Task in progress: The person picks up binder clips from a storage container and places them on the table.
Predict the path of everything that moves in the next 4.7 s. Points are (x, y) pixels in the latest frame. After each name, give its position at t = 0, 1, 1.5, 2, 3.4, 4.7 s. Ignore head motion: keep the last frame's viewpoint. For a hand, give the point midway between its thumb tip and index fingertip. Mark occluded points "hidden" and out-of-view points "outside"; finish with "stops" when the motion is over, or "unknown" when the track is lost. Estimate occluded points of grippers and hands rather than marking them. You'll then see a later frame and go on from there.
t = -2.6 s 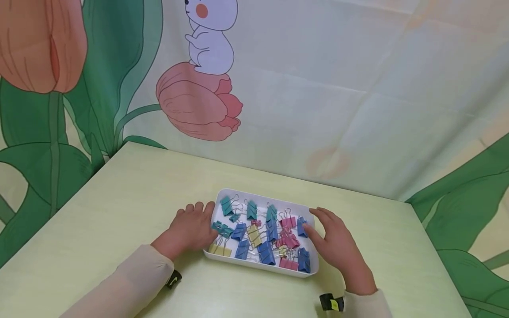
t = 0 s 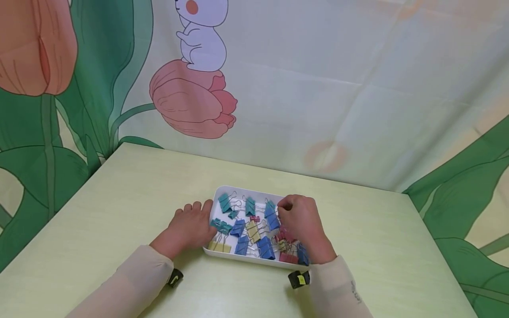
blue binder clip: (273, 222) (328, 214) (331, 227) (323, 233) stops
right hand: (270, 203) (327, 200) (329, 211) (322, 216) (324, 208) (291, 211)

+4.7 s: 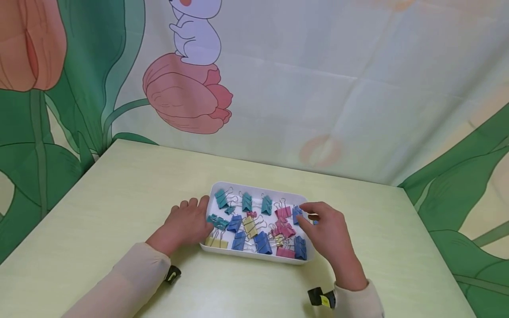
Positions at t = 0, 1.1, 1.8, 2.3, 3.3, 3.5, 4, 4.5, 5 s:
blue binder clip: (262, 243) (262, 243) (263, 244) (265, 242) (268, 232) (273, 228) (302, 216) (324, 216) (331, 230)
right hand: (288, 207) (260, 222) (258, 226) (260, 225) (268, 218) (273, 215) (301, 203) (322, 202) (325, 213)

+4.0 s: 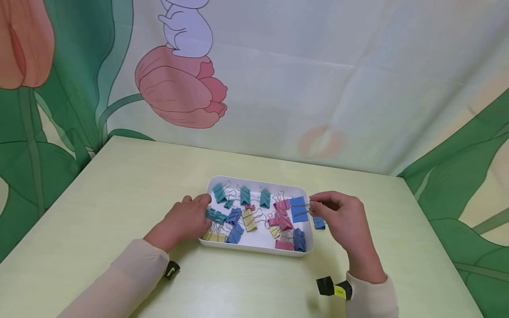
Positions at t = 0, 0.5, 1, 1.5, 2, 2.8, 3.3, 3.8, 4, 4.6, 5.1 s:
blue binder clip: (299, 209) (322, 209) (329, 222) (323, 238) stops
right hand: (298, 196) (319, 195) (323, 206) (317, 218) (316, 221) (316, 222) (317, 215) (313, 199) (301, 196) (254, 199) (247, 204)

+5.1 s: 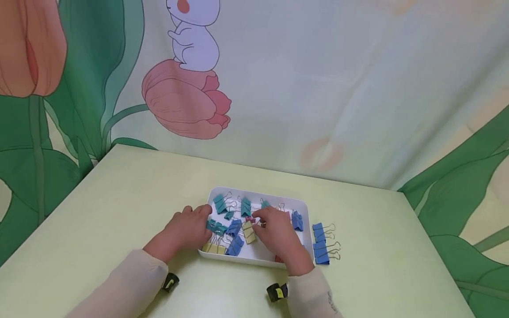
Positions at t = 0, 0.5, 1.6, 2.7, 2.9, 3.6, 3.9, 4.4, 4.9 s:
yellow binder clip: (249, 233) (251, 237) (286, 223) (344, 221) (349, 229) (338, 247) (334, 247) stops
right hand: (247, 214) (250, 221) (286, 210) (338, 208) (342, 215) (332, 229) (328, 228) (329, 227) (334, 222)

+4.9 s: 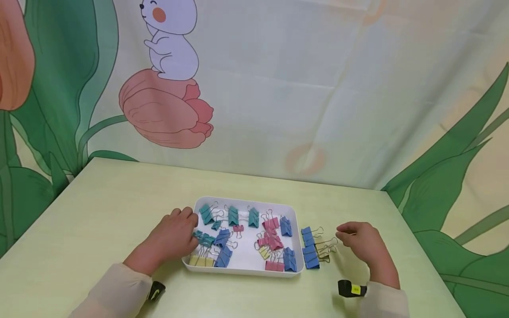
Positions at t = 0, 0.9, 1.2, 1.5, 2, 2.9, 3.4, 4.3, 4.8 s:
pink binder clip: (274, 242) (274, 242) (274, 242) (267, 241) (266, 240) (267, 233) (269, 230) (310, 221) (308, 229)
right hand: (322, 224) (279, 212) (262, 222) (258, 223) (257, 224) (261, 218) (269, 211) (309, 207) (307, 214)

